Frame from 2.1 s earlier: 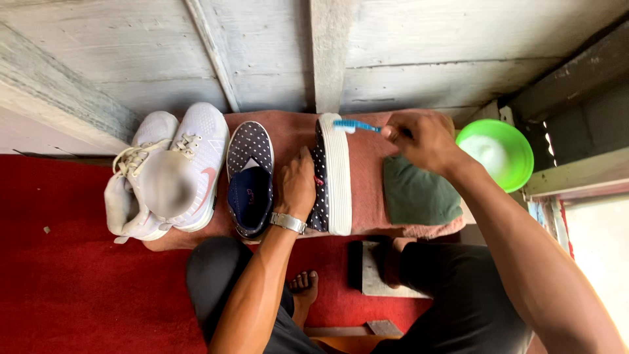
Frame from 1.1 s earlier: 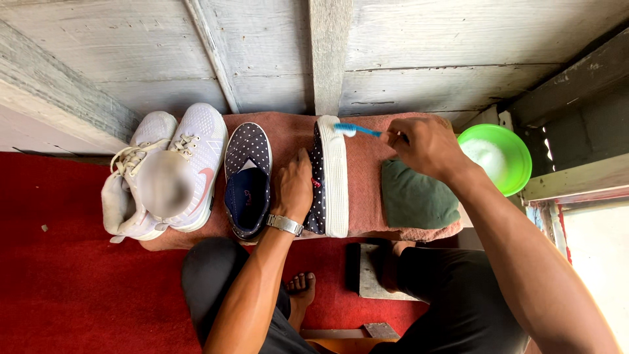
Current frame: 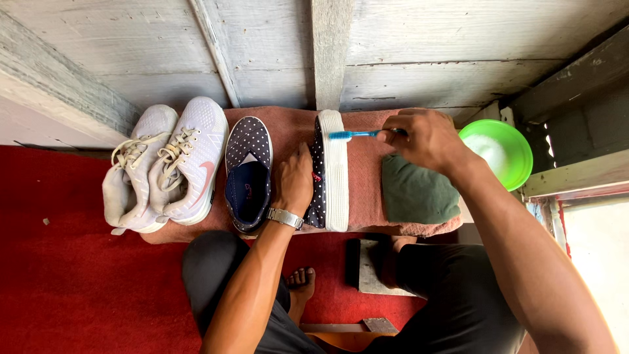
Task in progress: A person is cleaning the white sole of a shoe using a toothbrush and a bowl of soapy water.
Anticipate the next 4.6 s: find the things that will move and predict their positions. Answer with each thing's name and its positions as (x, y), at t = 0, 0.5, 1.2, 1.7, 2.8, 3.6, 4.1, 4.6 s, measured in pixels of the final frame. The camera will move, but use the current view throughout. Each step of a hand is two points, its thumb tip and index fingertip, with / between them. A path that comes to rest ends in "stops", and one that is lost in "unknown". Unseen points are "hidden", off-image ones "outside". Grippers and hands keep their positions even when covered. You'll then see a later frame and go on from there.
blue toothbrush: (369, 134) (366, 153) (369, 138) (366, 155) (366, 158) (367, 170) (363, 176) (370, 161)
right hand: (384, 139)/(387, 138) (381, 153)/(377, 154) (388, 140)/(389, 140) (383, 152)/(380, 154) (380, 155)/(377, 156) (381, 166)/(375, 163) (375, 172)/(366, 167) (382, 155)/(378, 154)

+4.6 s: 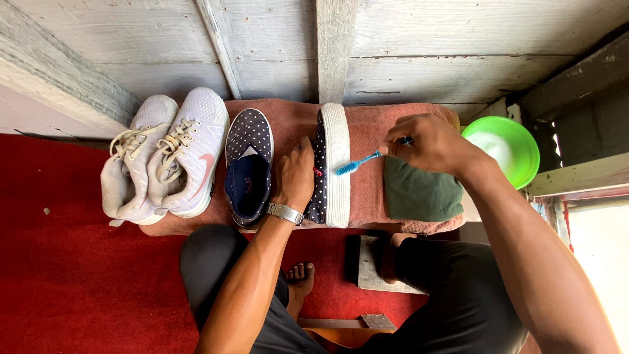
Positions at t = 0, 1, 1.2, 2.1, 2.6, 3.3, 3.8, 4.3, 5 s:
blue toothbrush: (372, 156) (368, 173) (371, 148) (369, 160) (366, 176) (367, 173) (360, 182) (364, 172) (355, 193)
right hand: (385, 151)/(381, 149) (382, 162)/(372, 164) (388, 142)/(386, 139) (387, 152)/(381, 154) (379, 166)/(374, 170) (379, 163)/(375, 167) (374, 172)/(361, 170) (376, 164)/(372, 169) (364, 180)/(359, 179)

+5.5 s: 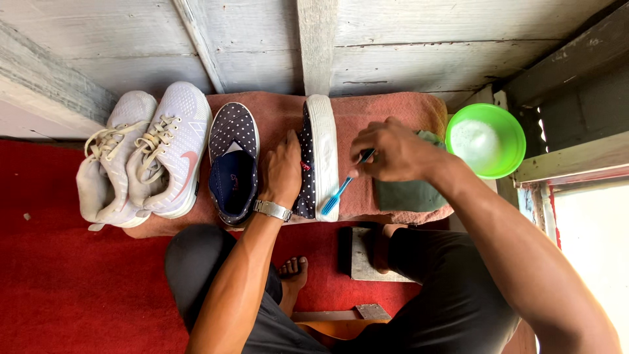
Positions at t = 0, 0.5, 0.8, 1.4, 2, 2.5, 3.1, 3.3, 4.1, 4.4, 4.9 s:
blue toothbrush: (347, 182) (352, 160) (343, 187) (361, 156) (343, 189) (344, 190) (363, 157) (344, 195) (344, 194) (354, 165) (351, 174)
right hand: (355, 173)/(348, 164) (361, 153)/(359, 140) (344, 176)/(346, 159) (366, 153)/(371, 121) (349, 177)/(348, 153) (346, 183)/(351, 153) (376, 150)/(377, 120) (349, 185)/(349, 160) (350, 186)/(350, 159) (369, 161)/(365, 136) (358, 170)/(358, 142)

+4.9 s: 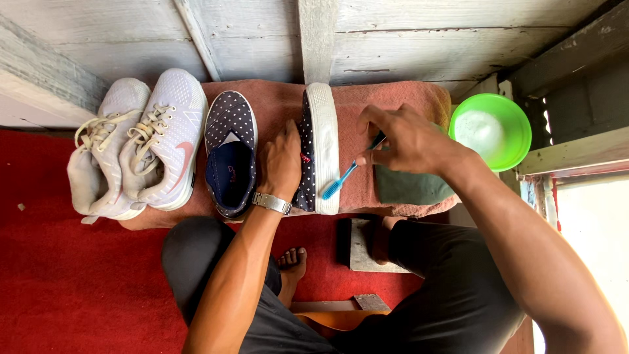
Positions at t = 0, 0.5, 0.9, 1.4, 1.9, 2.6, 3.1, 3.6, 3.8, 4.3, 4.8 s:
blue toothbrush: (353, 167) (356, 148) (358, 145) (356, 124) (357, 105) (357, 110) (354, 102) (356, 93) (350, 94) (351, 101) (361, 84)
right hand: (360, 163)/(360, 134) (364, 146)/(365, 121) (366, 144)/(373, 116) (364, 120)/(375, 114) (365, 101)/(379, 94) (368, 105)/(377, 101) (365, 99)/(374, 97) (368, 88)/(379, 86) (364, 95)/(374, 90) (366, 97)/(370, 94) (381, 83)/(385, 84)

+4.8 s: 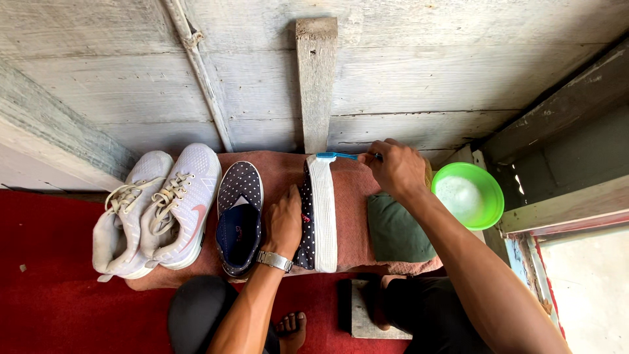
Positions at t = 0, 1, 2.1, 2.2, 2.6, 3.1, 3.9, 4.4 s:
blue toothbrush: (351, 156) (351, 172) (342, 165) (338, 169) (338, 170) (337, 171) (344, 173) (337, 167)
right hand: (367, 156)/(371, 156) (368, 184)/(369, 189) (359, 174)/(358, 175) (354, 183)/(354, 180) (354, 184)/(354, 179) (357, 188)/(354, 183) (354, 188)/(358, 186) (354, 187)/(352, 180)

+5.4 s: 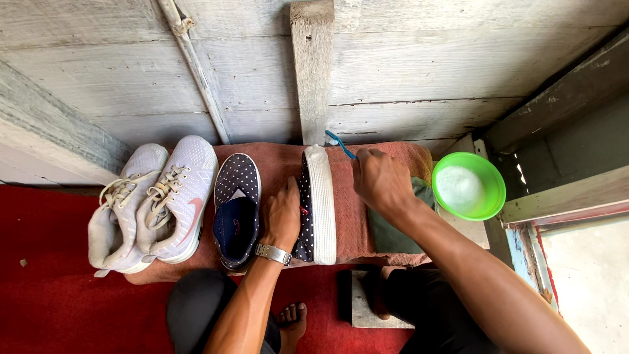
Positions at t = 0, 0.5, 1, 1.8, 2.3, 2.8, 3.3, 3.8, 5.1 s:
blue toothbrush: (349, 153) (340, 157) (343, 164) (336, 162) (336, 164) (333, 168) (337, 163) (334, 164) (340, 159)
right hand: (355, 164)/(364, 167) (348, 167)/(354, 173) (351, 173)/(357, 182) (347, 175)/(348, 174) (347, 179)/(348, 179) (347, 188)/(348, 185) (350, 180)/(351, 179) (349, 182)/(348, 181) (349, 170)/(352, 168)

